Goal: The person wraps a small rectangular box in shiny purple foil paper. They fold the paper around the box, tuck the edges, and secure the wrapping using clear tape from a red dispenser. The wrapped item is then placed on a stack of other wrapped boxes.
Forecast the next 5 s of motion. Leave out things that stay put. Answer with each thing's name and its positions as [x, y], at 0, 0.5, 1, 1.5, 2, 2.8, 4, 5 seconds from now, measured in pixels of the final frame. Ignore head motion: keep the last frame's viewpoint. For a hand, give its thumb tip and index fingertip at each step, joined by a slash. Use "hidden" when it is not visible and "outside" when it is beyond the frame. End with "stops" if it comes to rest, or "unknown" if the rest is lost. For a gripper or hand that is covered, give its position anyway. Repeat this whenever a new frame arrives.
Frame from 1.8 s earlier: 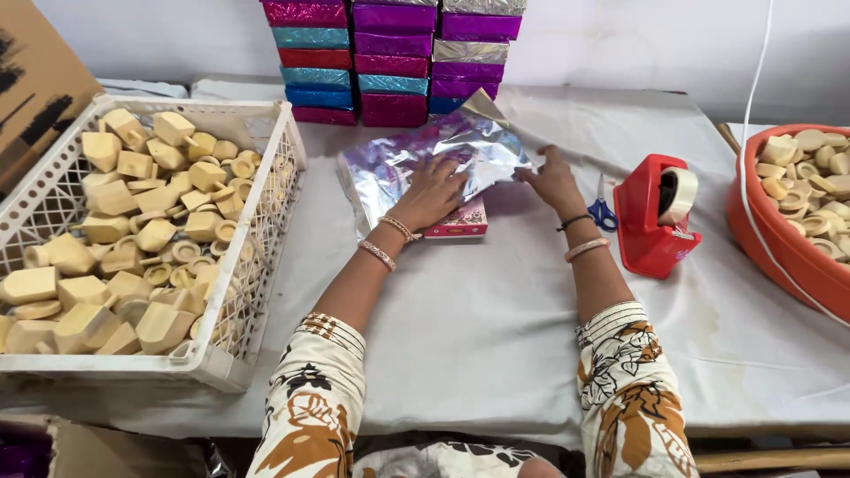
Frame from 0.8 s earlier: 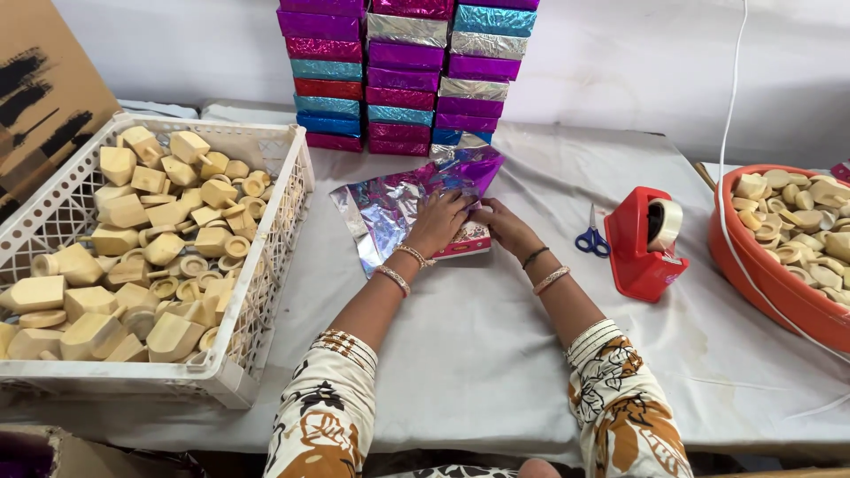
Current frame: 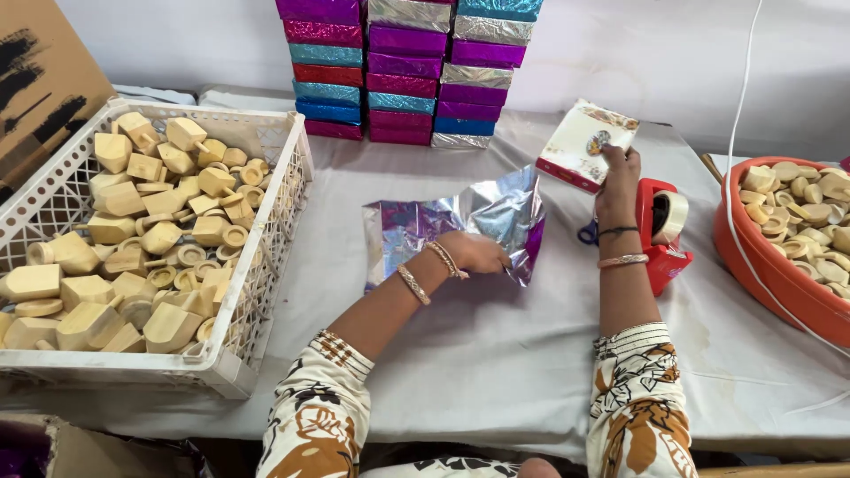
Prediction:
purple and silver foil sheet: [458, 222] [452, 228] [425, 219] [421, 240] [427, 174] [420, 195] [438, 217] [408, 217]
small white and red box: [586, 145] [534, 235] [539, 219] [552, 225] [552, 225] [552, 225] [556, 228] [488, 133]
left hand: [500, 269]/[508, 266] [492, 190]/[506, 191] [481, 163]/[486, 171] [487, 171]/[494, 179] [446, 150]/[441, 157] [465, 150]/[464, 147] [459, 240]/[445, 203] [476, 248]/[475, 219]
right hand: [608, 147]/[615, 140] [524, 201]/[503, 178] [540, 201]/[531, 198] [511, 165]/[483, 168] [483, 184]/[474, 175] [497, 172]/[487, 168] [538, 186]/[553, 181] [528, 140]/[525, 125]

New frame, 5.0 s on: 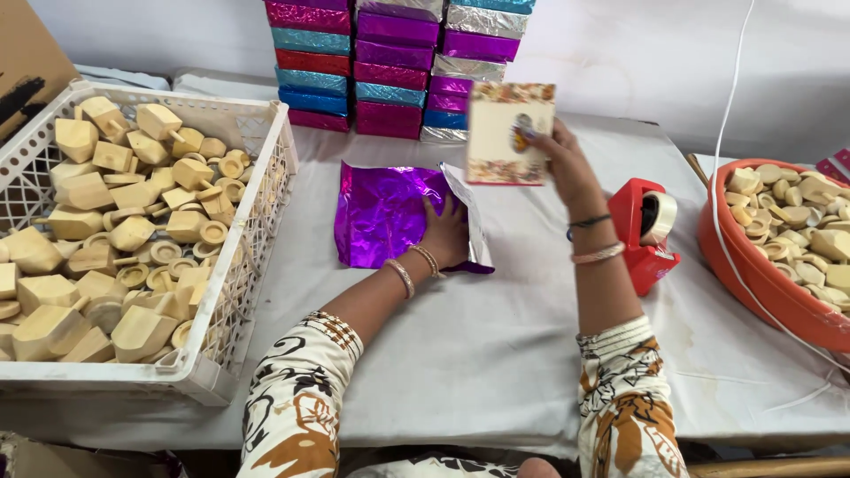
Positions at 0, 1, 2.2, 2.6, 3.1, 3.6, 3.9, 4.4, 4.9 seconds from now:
purple and silver foil sheet: [405, 215] [406, 222] [430, 237] [431, 232] [437, 234] [461, 215] [463, 215] [423, 219] [404, 209]
small white and red box: [509, 134] [422, 187] [442, 191] [441, 190] [445, 196] [442, 206] [440, 208] [431, 211] [412, 221]
left hand: [474, 247]/[473, 217] [493, 255]/[493, 249] [428, 224]/[427, 196] [426, 221]/[424, 194] [423, 226]/[432, 197] [429, 251]/[439, 212] [420, 250]/[439, 213] [421, 248]/[438, 210] [425, 247]/[424, 200]
right hand: [530, 138]/[526, 123] [448, 204]/[450, 174] [469, 216]/[475, 213] [456, 231]/[463, 222] [497, 187]/[500, 186] [504, 184]/[508, 183] [495, 200]/[504, 192] [489, 164]/[494, 174] [431, 161]/[436, 177]

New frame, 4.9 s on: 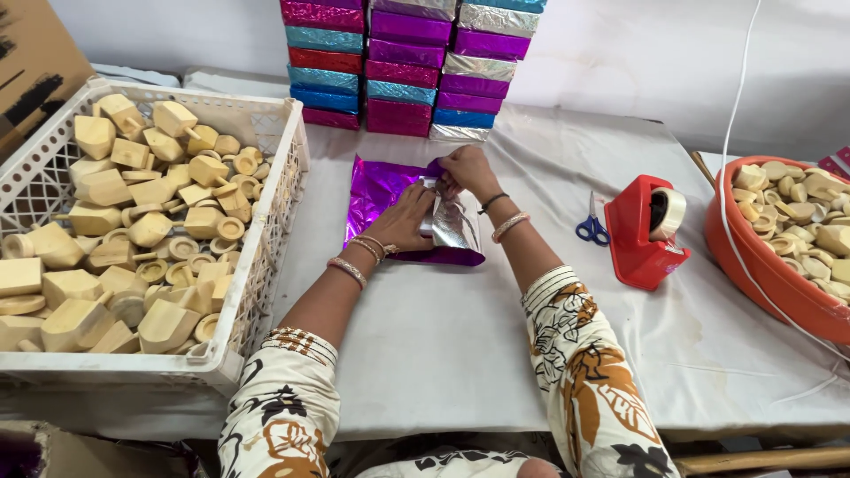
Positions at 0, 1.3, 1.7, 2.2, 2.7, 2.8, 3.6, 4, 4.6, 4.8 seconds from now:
left hand: [435, 243]/[435, 197] [430, 242]/[430, 199] [431, 238]/[436, 197] [432, 240]/[444, 189] [445, 242]/[451, 192] [440, 244]/[448, 196] [439, 243]/[439, 196] stops
right hand: [441, 159]/[445, 174] [452, 248]/[447, 222] [461, 245]/[454, 224] [465, 238]/[461, 227] [463, 237]/[462, 231] [462, 236]/[469, 224] [474, 253]/[487, 228] [466, 240]/[459, 231] [462, 210]/[458, 197] [452, 228]/[447, 198]

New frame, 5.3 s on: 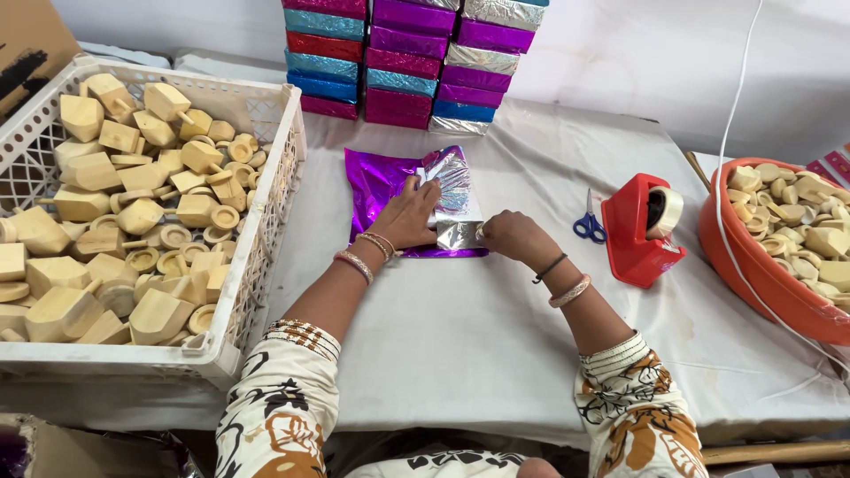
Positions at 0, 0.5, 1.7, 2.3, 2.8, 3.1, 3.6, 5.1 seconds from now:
small white and red box: [434, 203] [435, 203] [441, 201] [443, 197] [445, 197] [445, 198] [446, 194] [451, 193]
left hand: [438, 235]/[438, 190] [442, 235]/[437, 187] [447, 205]/[444, 177] [445, 228]/[442, 169] [446, 227]/[438, 164] [445, 229]/[440, 175] [441, 232]/[441, 180] [446, 226]/[438, 172]
right hand: [481, 243]/[494, 244] [482, 228]/[496, 236] [440, 221]/[445, 190] [442, 234]/[444, 184] [445, 232]/[445, 185] [445, 230]/[446, 185] [469, 237]/[474, 192] [674, 245]/[682, 248]

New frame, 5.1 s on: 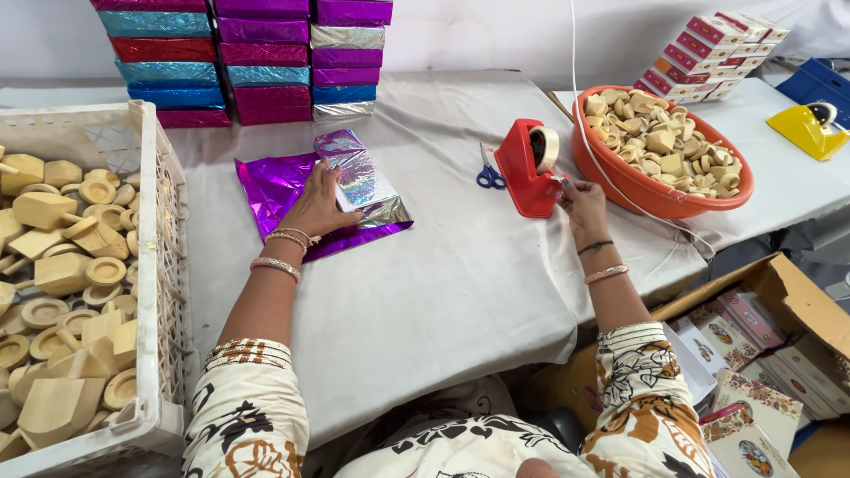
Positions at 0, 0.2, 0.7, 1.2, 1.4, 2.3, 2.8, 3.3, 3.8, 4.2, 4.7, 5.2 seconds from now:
purple and silver foil sheet: [335, 190] [333, 190] [334, 193] [330, 193] [326, 194] [330, 194] [326, 192] [330, 193] [320, 204] [318, 203] [327, 199] [354, 195]
piece of clear tape: [558, 179] [558, 184] [524, 204] [351, 176] [334, 174] [342, 171] hidden hidden hidden hidden hidden hidden
left hand: [361, 219]/[336, 167] [360, 220]/[335, 167] [358, 220]/[332, 166] [357, 222]/[330, 165] [357, 220]/[330, 163] [358, 222]/[332, 167] [354, 220]/[331, 163] [353, 219]/[319, 160] [267, 202]/[224, 178] [259, 205]/[237, 170] [288, 160]/[285, 136] [342, 148]/[339, 126]
right hand: [567, 178]/[574, 180] [566, 182]/[563, 185] [527, 198]/[526, 201] [354, 175]/[358, 177] [335, 175]/[341, 178] [342, 182]/[346, 165] [345, 179]/[340, 166] [347, 198]/[332, 176] [348, 200]/[331, 180] [347, 200]/[331, 180] [347, 202]/[333, 168] [348, 200]/[342, 147]

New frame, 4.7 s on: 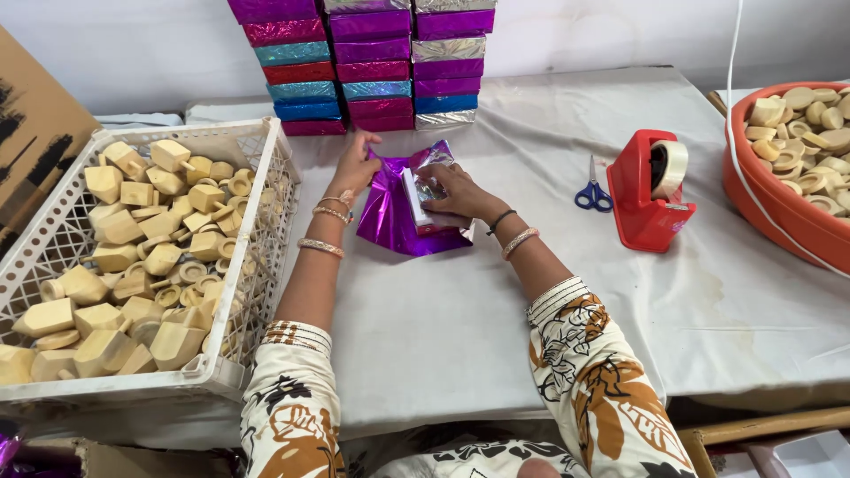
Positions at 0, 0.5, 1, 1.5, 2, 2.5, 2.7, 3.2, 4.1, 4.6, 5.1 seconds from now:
purple and silver foil sheet: [409, 203] [435, 201] stops
left hand: [380, 164]/[380, 141] [429, 154]/[430, 133] [439, 167]/[437, 147] [442, 158]/[440, 151] [414, 139]/[421, 135] [401, 152]/[402, 155] [407, 148]/[406, 153] [403, 146]/[396, 143] [438, 189]/[427, 172] [445, 227]/[434, 196] [417, 191]/[421, 208]
right hand: [424, 209]/[416, 174] [427, 207]/[428, 154] [444, 201]/[432, 145] [460, 162]/[459, 164] [444, 185]/[455, 168] [446, 190]/[460, 170] [445, 193]/[460, 171] [446, 192]/[461, 172] [454, 179]/[456, 177] [451, 180]/[453, 181] [456, 224]/[435, 214]

